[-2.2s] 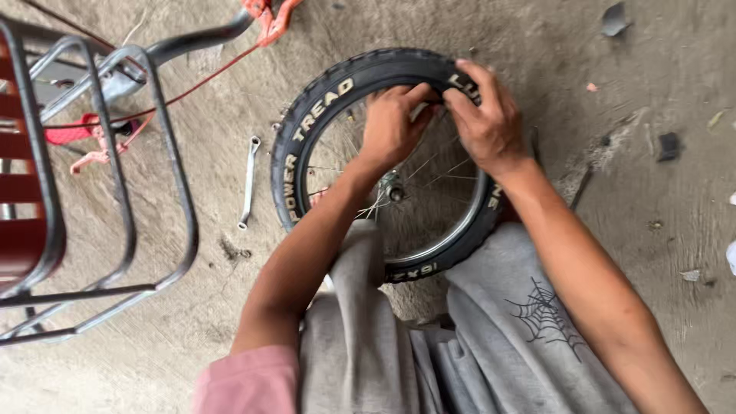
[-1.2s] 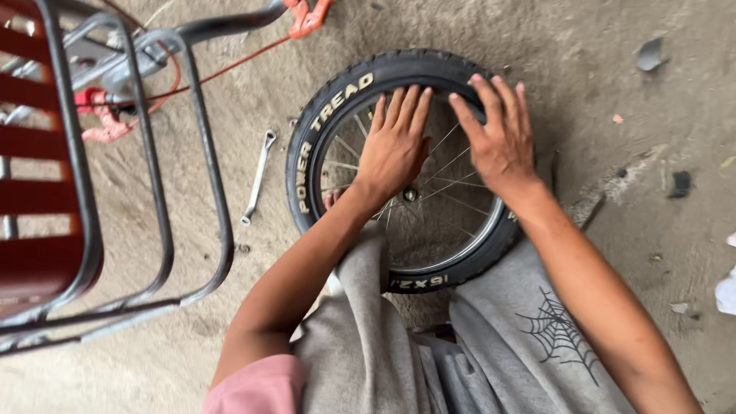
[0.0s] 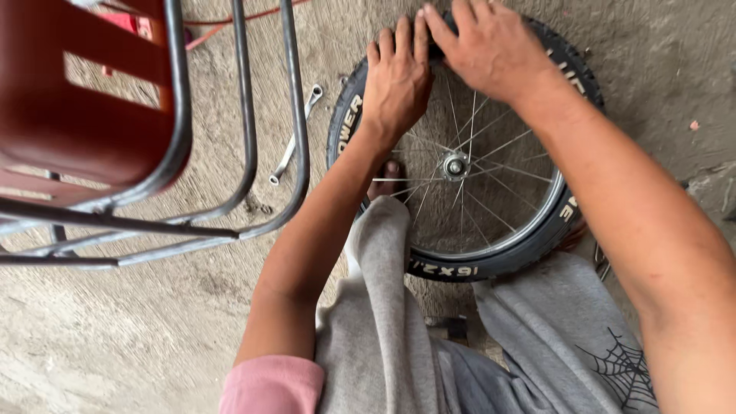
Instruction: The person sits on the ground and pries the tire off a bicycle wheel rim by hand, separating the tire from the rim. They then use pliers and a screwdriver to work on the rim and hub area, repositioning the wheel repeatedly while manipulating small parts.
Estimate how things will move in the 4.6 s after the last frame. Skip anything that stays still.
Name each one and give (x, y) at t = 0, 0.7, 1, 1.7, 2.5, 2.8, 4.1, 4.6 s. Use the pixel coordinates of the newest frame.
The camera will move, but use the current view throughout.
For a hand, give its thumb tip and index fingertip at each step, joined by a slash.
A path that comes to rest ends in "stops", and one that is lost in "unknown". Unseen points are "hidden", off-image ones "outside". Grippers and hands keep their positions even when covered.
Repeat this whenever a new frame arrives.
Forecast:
black knobby bicycle tire with white lettering: (466, 143) (469, 138) (469, 135) (468, 136) (458, 133) (448, 130) (412, 125) (416, 124)
silver spoked wheel rim: (459, 156) (462, 149) (470, 151) (467, 148) (458, 145) (448, 143) (403, 141) (407, 138)
left hand: (420, 65)/(417, 6) (428, 62)/outside (449, 103)/(457, 70) (457, 103)/(455, 52) (482, 53)/(480, 19) (473, 46)/(472, 7) (376, 103)/(334, 62) (393, 83)/(342, 38)
right hand: (446, 45)/(435, 9) (460, 43)/(458, 8) (513, 58)/outside (523, 65)/outside (534, 30)/(537, 5) (532, 29)/(531, 7) (387, 70)/(380, 30) (383, 58)/(378, 22)

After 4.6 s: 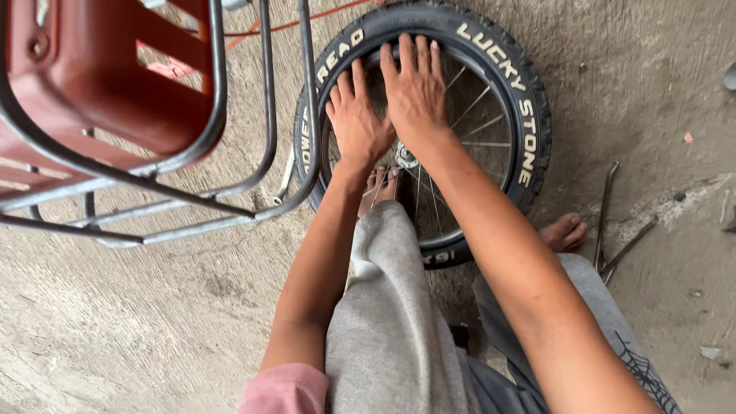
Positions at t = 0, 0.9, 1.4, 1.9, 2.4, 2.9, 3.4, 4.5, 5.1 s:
left hand: (400, 97)/(352, 54) (393, 86)/(364, 45) (390, 73)/(369, 39) (395, 61)/(383, 33) (395, 87)/(381, 46) (399, 78)/(383, 56) (391, 95)/(377, 55) (380, 72)/(366, 44) (334, 57)/(354, 55)
right hand: (391, 73)/(387, 39) (395, 63)/(388, 38) (403, 66)/(397, 41) (408, 72)/(399, 42) (415, 72)/(407, 40) (422, 89)/(407, 48) (412, 89)/(406, 50) (393, 94)/(370, 45) (363, 105)/(356, 54)

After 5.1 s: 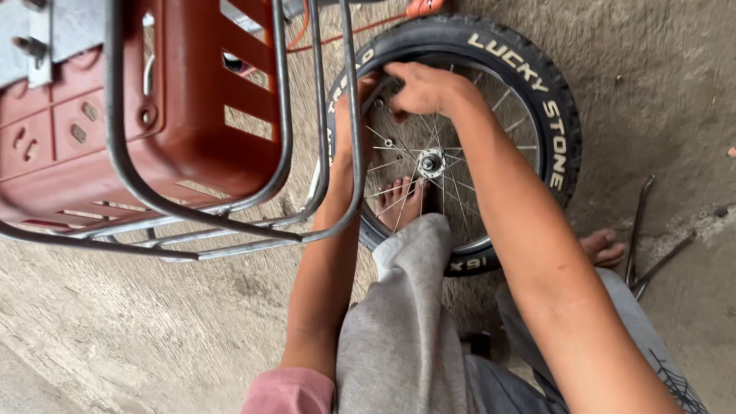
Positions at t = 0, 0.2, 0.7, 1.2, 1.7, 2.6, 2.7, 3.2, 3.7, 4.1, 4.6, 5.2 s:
black knobby bicycle tire with white lettering: (451, 145) (451, 145) (451, 145) (452, 144) (463, 151) (500, 174) (501, 174) (492, 172) (472, 164) (467, 163) (466, 160) (473, 159)
silver spoked wheel rim: (437, 159) (438, 158) (438, 157) (445, 153) (460, 162) (495, 188) (497, 191) (493, 187) (476, 180) (473, 180) (470, 177) (477, 180)
black rubber inner tube: hidden hidden hidden hidden hidden (496, 167) (497, 173) (508, 174) (527, 212) (536, 235) (544, 174) (481, 179)
left hand: (366, 71)/(385, 67) (346, 76)/(377, 68) (337, 81)/(360, 62) (386, 98)/(395, 76) (380, 132)/(341, 83) (431, 140)/(415, 83) (431, 138)/(415, 84) (540, 137)/(540, 121) (514, 211)/(512, 200) (518, 250)/(530, 240) (525, 210)/(547, 195) (539, 222)/(543, 212)
right hand: (393, 116)/(386, 65) (387, 108)/(375, 78) (383, 106)/(371, 83) (385, 86)/(389, 81) (391, 122)/(389, 122) (470, 218)/(479, 222) (471, 235)/(482, 237) (468, 245)/(470, 229) (589, 178)/(623, 137) (592, 175)/(615, 133) (570, 170)/(606, 148) (553, 201)/(564, 199)

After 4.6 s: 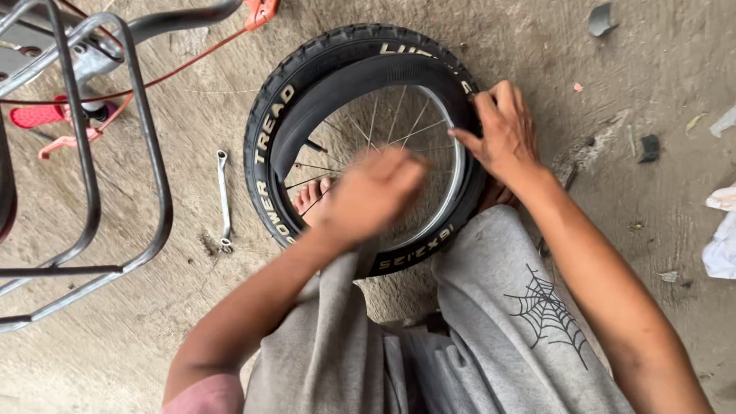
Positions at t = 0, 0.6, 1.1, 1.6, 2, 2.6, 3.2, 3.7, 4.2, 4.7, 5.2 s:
black knobby bicycle tire with white lettering: (366, 151) (370, 148) (372, 151) (367, 150) (369, 148) (370, 150) (439, 128) (540, 248) (559, 265) (520, 239) (508, 250)
silver spoked wheel rim: (370, 166) (376, 166) (379, 167) (375, 161) (375, 159) (376, 157) (431, 155) (502, 217) (509, 229) (461, 229) (443, 236)
black rubber inner tube: (374, 140) (357, 162) (394, 137) (395, 125) (507, 97) (658, 117) (698, 122) stops
left hand: (412, 182)/(424, 162) (450, 192)/(452, 182) (439, 192)/(452, 170) (431, 186)/(447, 164) (448, 188)/(454, 169) (275, 141)/(235, 113) (358, 163)/(330, 105) (525, 293)/(529, 220) (552, 356)/(562, 263) (503, 355)/(520, 274) (418, 352)/(444, 308)
right hand: (453, 136)/(476, 108) (436, 167)/(445, 163) (481, 130)/(508, 94) (456, 209)/(468, 187) (677, 113)/(684, 103) (719, 199)/(712, 198) (559, 124)/outside (669, 219)/(644, 171) (659, 359)/(610, 278) (593, 357)/(573, 266) (561, 347)/(541, 304)

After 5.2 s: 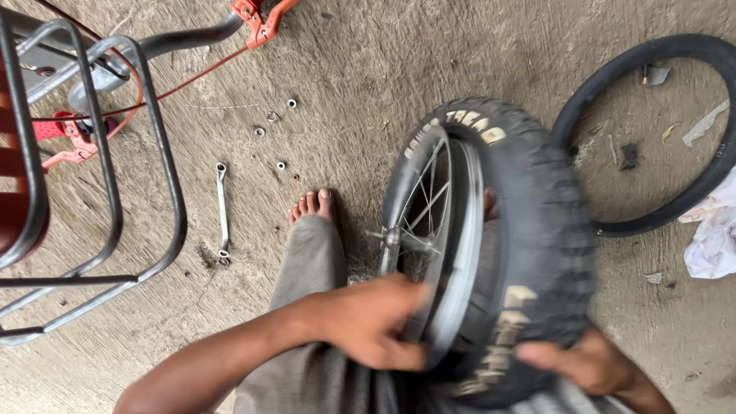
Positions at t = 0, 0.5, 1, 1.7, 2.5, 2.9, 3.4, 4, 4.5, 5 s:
black knobby bicycle tire with white lettering: (490, 253) (605, 238) (726, 184) (671, 188) stops
silver spoked wheel rim: (430, 241) (316, 201) (394, 168) (464, 7) outside stops
left hand: (408, 348)/(431, 307) (314, 303)/(320, 274) (386, 203)/(429, 169) (435, 155)/(445, 74) (405, 82)/(400, 1) (407, 105)/(404, 45) (402, 120)/(400, 68) (405, 123)/(406, 81) stops
right hand: (543, 344)/(524, 305) (692, 351)/(638, 287) (619, 248)/(674, 233) (552, 199)/(604, 168) (518, 139)/(549, 104) (481, 130)/(509, 89) (458, 179)/(472, 137) stops

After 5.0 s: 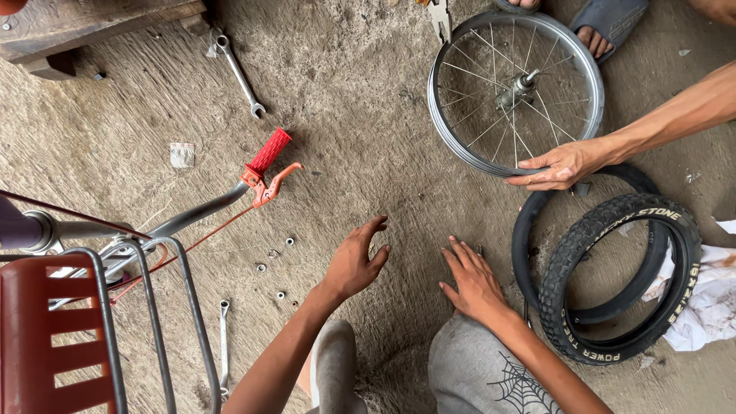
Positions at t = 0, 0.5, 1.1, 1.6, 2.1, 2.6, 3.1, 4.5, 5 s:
silver spoked wheel rim: (516, 93) (516, 93) (516, 93) (516, 93) (477, 168) (474, 179) (458, 191) (471, 213) (449, 223)
pliers with orange and black handles: (438, 16) (438, 16) (438, 16) (438, 16) (438, 16) (438, 16) (438, 16) (532, 385) (557, 347)
left hand: (387, 248)/(383, 215) (388, 246)/(383, 214) (394, 146)/(390, 128) (401, 132)/(400, 122) (392, 153)/(384, 141) (408, 224)/(404, 210) (425, 258)/(424, 254) (387, 188)/(372, 163) (334, 208)/(328, 186)
right hand: (443, 285)/(445, 248) (442, 285)/(446, 250) (484, 207)/(487, 170) (480, 188)/(483, 152) (453, 207)/(454, 175) (350, 186)/(327, 167) (350, 182)/(344, 158) (506, 368)/(478, 344) (531, 334)/(508, 308)

